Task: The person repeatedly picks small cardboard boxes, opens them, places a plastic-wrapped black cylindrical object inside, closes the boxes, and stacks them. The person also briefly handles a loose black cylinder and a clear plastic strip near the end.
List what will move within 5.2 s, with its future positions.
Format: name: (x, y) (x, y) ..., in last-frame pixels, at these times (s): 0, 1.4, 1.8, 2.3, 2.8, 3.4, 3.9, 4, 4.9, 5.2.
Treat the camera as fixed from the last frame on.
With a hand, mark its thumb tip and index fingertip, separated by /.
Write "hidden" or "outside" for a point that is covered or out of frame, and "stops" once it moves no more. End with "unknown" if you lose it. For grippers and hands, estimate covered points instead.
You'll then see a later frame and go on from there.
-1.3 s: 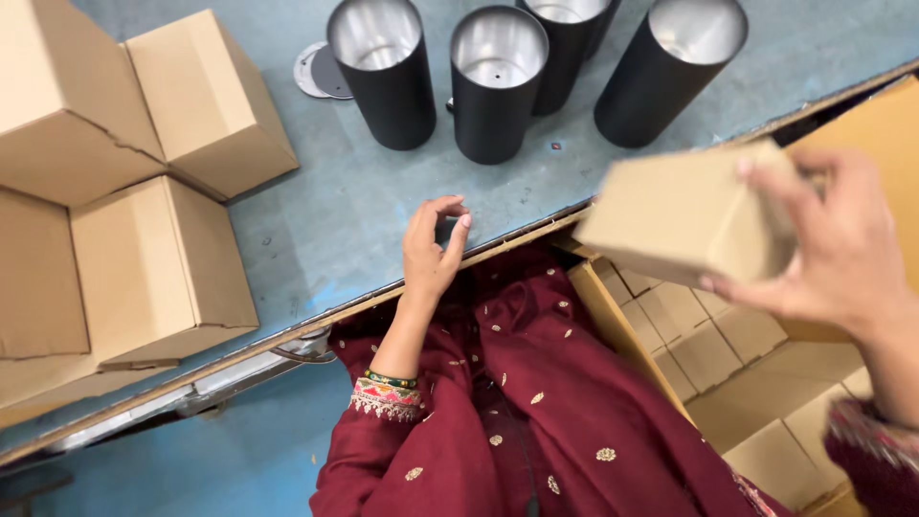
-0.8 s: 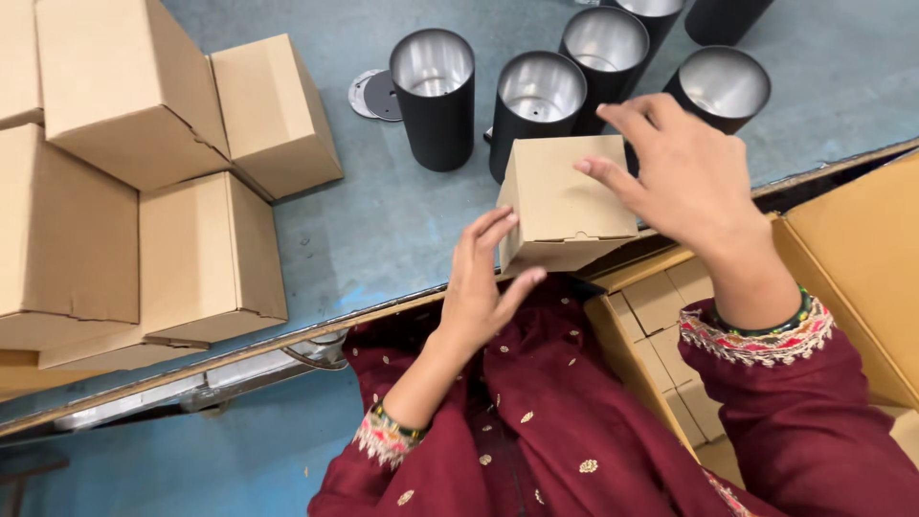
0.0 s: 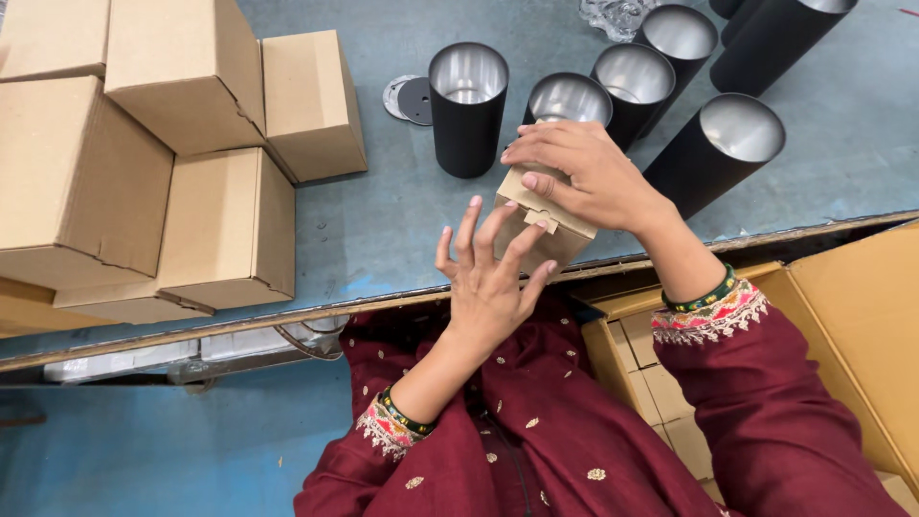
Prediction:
small cardboard box: (546, 223) (545, 215) (558, 197) (552, 194) (543, 196) (551, 204) (543, 195) (544, 197) (552, 201) (544, 186)
black metal cylinder: hidden hidden hidden hidden hidden (574, 184) (578, 179) (579, 178) (586, 169) (548, 157)
clear plastic bag: hidden hidden (553, 197) (553, 197) (553, 197) (576, 182) (539, 146) (542, 143) (586, 154) (557, 156)
left hand: (549, 261)/(540, 223) (536, 255)/(512, 240) (540, 259)/(515, 236) (545, 181)/(540, 131) (474, 155)/(489, 140) (556, 166)/(570, 163) (520, 189)/(521, 180) (523, 187)/(517, 180) (573, 211)/(565, 197) (550, 189)/(544, 185)
right hand: (524, 182)/(510, 161) (552, 214)/(510, 159) (657, 21)/outside (623, 47)/(600, 37) (580, 228)/(563, 170) (617, 202)/(626, 190) (553, 194)/(521, 188) (538, 197)/(520, 190) (574, 252)/(665, 166) (526, 228)/(605, 149)

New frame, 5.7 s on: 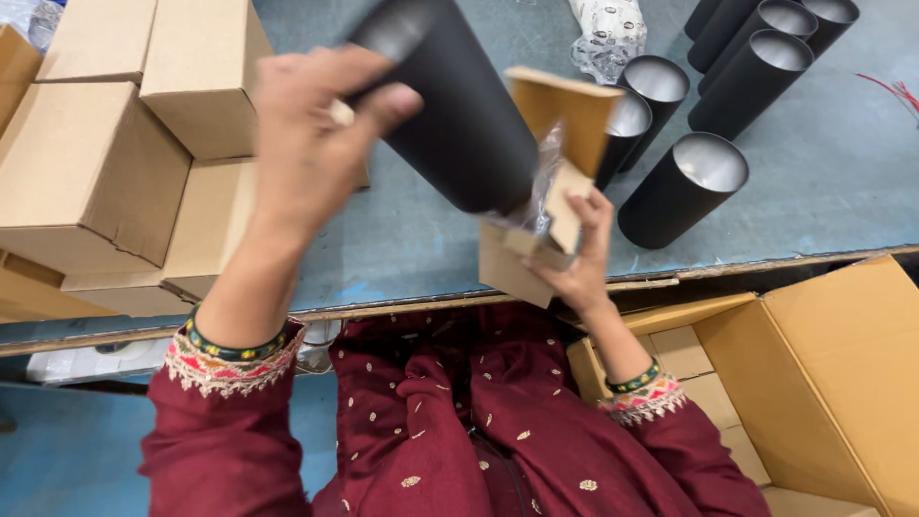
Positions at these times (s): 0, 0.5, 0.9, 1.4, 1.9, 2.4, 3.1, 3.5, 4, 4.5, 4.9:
black metal cylinder: (445, 103) (413, 179) (481, 169) (474, 159) stops
clear plastic bag: (540, 194) (546, 206) (549, 202) (550, 208) (551, 232) (544, 188) (552, 204) hidden hidden hidden hidden
left hand: (413, 101)/(394, 76) (424, 178)/(416, 167) (516, 140)/(511, 104) (540, 207)/(537, 170) (530, 244)/(539, 240) (513, 188)/(496, 140) (577, 277)/(565, 219) (541, 300)/(532, 276) (533, 282)/(518, 252) (520, 276)/(509, 246) (530, 246)/(521, 211)
right hand: (523, 263)/(574, 193) (540, 275)/(593, 218) (542, 275)/(596, 214) (546, 277)/(590, 214) (546, 279)/(660, 180) (545, 252)/(664, 161) (610, 232)/(625, 155) (562, 252)/(553, 234) (542, 283)/(548, 251) (522, 287)/(541, 254) (537, 249)/(549, 248)

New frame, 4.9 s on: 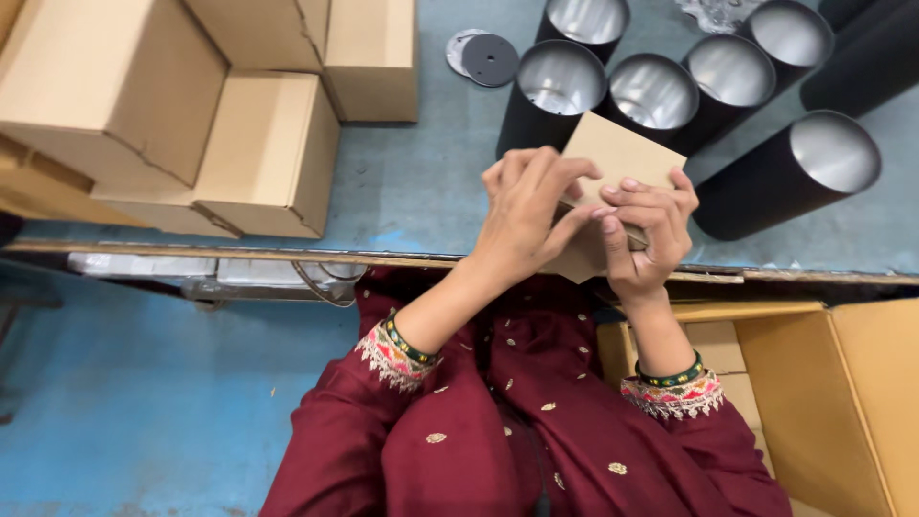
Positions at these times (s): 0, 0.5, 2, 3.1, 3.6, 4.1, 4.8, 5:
small cardboard box: (610, 194) (518, 237) (371, 140) stops
small cardboard box: hidden hidden outside (551, 199) (594, 206) (592, 203) stops
left hand: (595, 208)/(595, 168) (475, 311)/(532, 234) (503, 273)/(503, 267) (543, 268)/(479, 159) (579, 263)/(554, 192) (585, 274)/(580, 207) (587, 248)/(560, 193) (566, 218)/(548, 192)
right hand: (602, 213)/(615, 213) (607, 358)/(598, 308) (802, 514)/outside (601, 233)/(576, 152) (602, 264)/(586, 132) (577, 277)/(563, 130) (576, 270)/(572, 147) (575, 273)/(568, 153)

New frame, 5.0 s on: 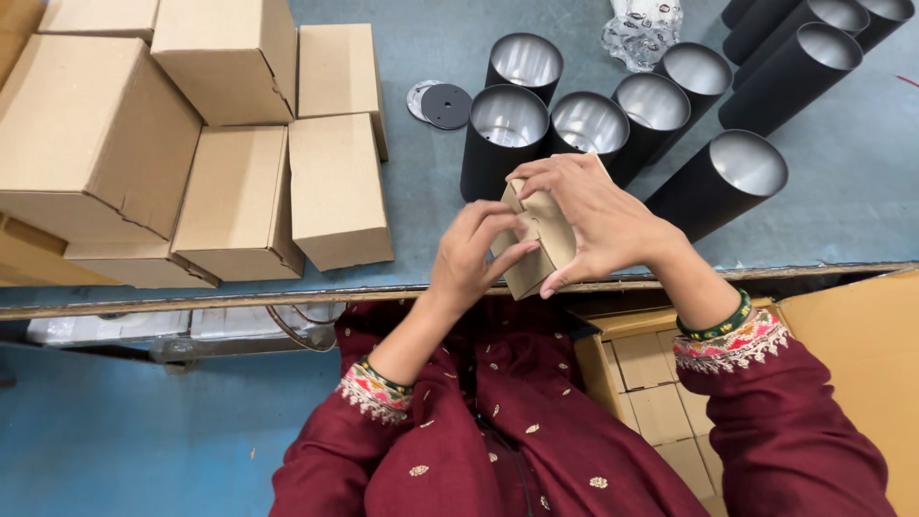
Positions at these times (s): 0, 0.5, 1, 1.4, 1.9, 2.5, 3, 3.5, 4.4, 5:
small cardboard box: (546, 230) (559, 225) (556, 222) (555, 213) (570, 223) (550, 216) (581, 211) (553, 221) (574, 217) (565, 218)
clear plastic bag: hidden (533, 219) (515, 219) (522, 221) (557, 222) (547, 198) (563, 185) (553, 178) (583, 198) (581, 169)
left hand: (530, 247)/(511, 225) (499, 247)/(479, 241) (489, 245)/(478, 209) (510, 268)/(502, 255) (549, 206)/(554, 157) (460, 172)/(476, 171) (478, 198)/(473, 178) (535, 228)/(516, 216) (566, 197)/(584, 195) (580, 148)/(597, 150)
right hand: (542, 296)/(524, 190) (580, 219)/(572, 171) (672, 178)/(662, 163) (639, 149)/(637, 145) (576, 269)/(558, 215) (558, 278)/(601, 257) (580, 231)/(591, 204) (545, 234)/(556, 226) (627, 202)/(674, 191) (603, 244)/(681, 193)

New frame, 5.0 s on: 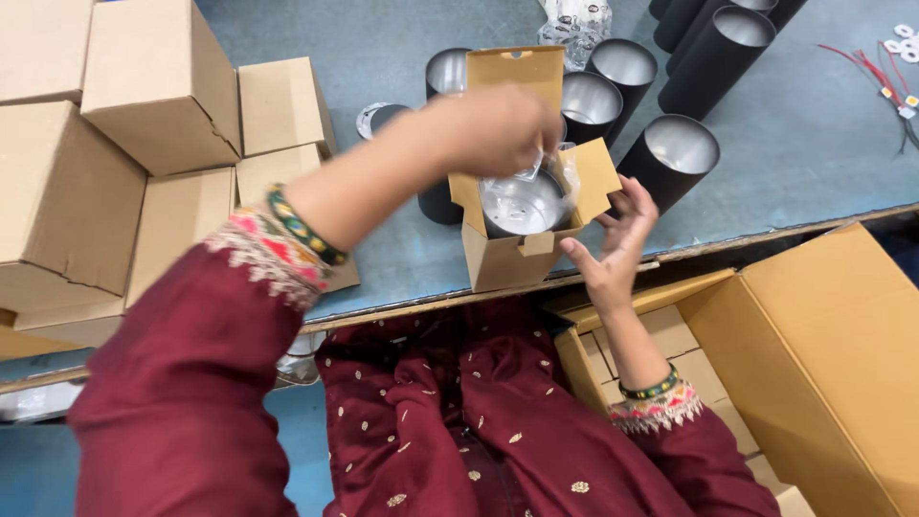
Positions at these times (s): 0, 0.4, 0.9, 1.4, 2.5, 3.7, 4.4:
small cardboard box: (520, 223) (514, 219) (486, 234) (510, 252) (543, 243) (543, 243) (563, 239)
black metal cylinder: (523, 204) (526, 207) (480, 197) (473, 123) (496, 76) (469, 207) (466, 192)
clear plastic bag: (531, 172) (549, 189) (485, 187) (482, 127) (512, 102) (555, 220) (564, 211)
left hand: (527, 152)/(544, 152) (546, 220)/(552, 219) (484, 227)/(474, 220) (474, 159)/(462, 141) (396, 60)/outside (479, 229)/(477, 212) (524, 229)/(570, 144)
right hand: (564, 242)/(631, 183) (550, 241)/(555, 182) (478, 258)/(519, 153) (521, 247)/(558, 140) (609, 176)/(631, 146) (590, 217)/(574, 205) (560, 278)/(647, 188)

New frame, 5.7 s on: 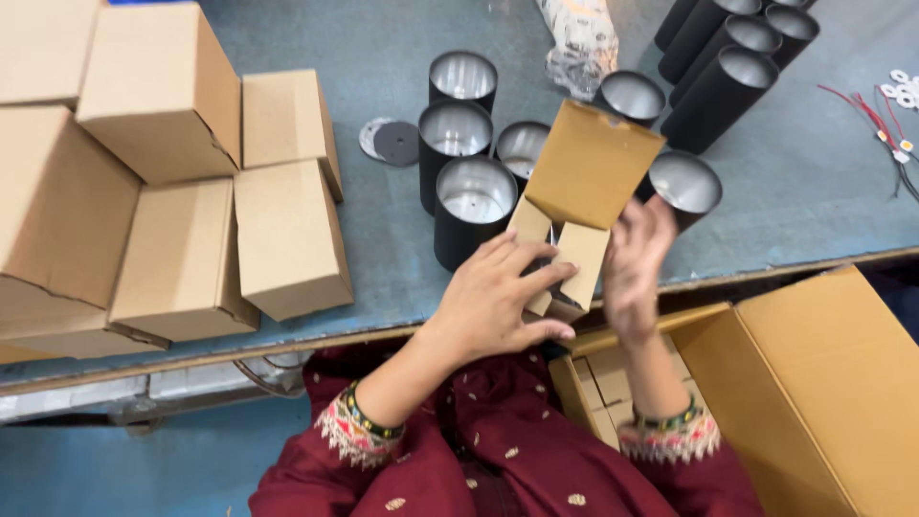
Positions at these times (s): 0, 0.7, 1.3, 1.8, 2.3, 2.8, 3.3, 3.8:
small cardboard box: (560, 258) (547, 269) (549, 265) (549, 264) (547, 265) (544, 284) (410, 263) (254, 96)
left hand: (573, 335)/(570, 266) (543, 351)/(535, 318) (530, 304)/(522, 281) (533, 303)/(522, 265) (525, 314)/(523, 278) (513, 362)/(538, 284) (374, 347)/(303, 204) (317, 125)/(211, 98)
right hand: (620, 291)/(656, 198) (563, 295)/(557, 282) (526, 327)/(550, 293) (527, 313)/(551, 292) (519, 318)/(545, 293) (537, 348)/(537, 321) (641, 387)/(635, 347) (580, 348)/(588, 334)

